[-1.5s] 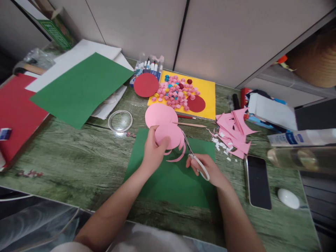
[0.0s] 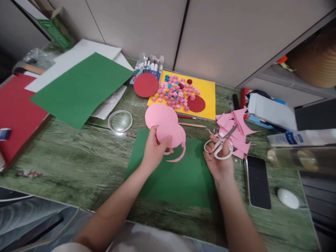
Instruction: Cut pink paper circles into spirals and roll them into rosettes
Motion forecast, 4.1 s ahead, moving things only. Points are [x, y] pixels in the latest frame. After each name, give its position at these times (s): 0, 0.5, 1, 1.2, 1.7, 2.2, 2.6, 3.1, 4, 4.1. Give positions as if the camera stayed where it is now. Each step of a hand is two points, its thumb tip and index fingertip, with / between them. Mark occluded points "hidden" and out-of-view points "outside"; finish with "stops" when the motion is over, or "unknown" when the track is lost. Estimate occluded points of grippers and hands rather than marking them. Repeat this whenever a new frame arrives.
white-handled scissors: [221, 142] [191, 160] [189, 158] stops
pink paper circle: [171, 135] [167, 131] [166, 131] [169, 134] stops
right hand: [228, 139]/[212, 138] [194, 167]/[183, 174] [191, 166]/[184, 173] [191, 164]/[183, 171] [191, 162]/[182, 168] [191, 162]/[182, 168] [189, 161]/[183, 169] stops

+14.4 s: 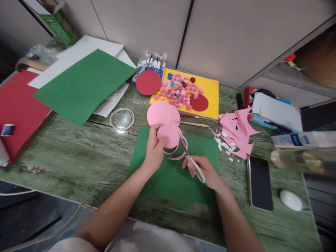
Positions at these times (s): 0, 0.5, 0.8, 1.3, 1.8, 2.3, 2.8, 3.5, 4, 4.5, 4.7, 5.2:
left hand: [165, 138]/[164, 129] [169, 141]/[168, 129] [169, 141]/[167, 129] [167, 140]/[166, 128] [169, 141]/[169, 130] [167, 141]/[167, 128] [168, 142]/[170, 129] [167, 143]/[168, 131] [166, 143]/[168, 130] [165, 142]/[167, 130] [166, 144]/[169, 133] [164, 141]/[165, 129]

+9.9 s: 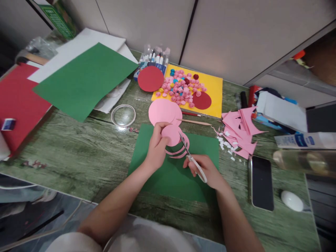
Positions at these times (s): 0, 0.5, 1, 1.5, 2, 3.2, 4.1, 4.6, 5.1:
left hand: [168, 139]/[170, 128] [174, 142]/[174, 128] [172, 141]/[172, 127] [171, 140]/[172, 128] [172, 141]/[174, 130] [169, 142]/[172, 129] [174, 141]/[175, 128] [172, 139]/[172, 127] [172, 142]/[175, 130]

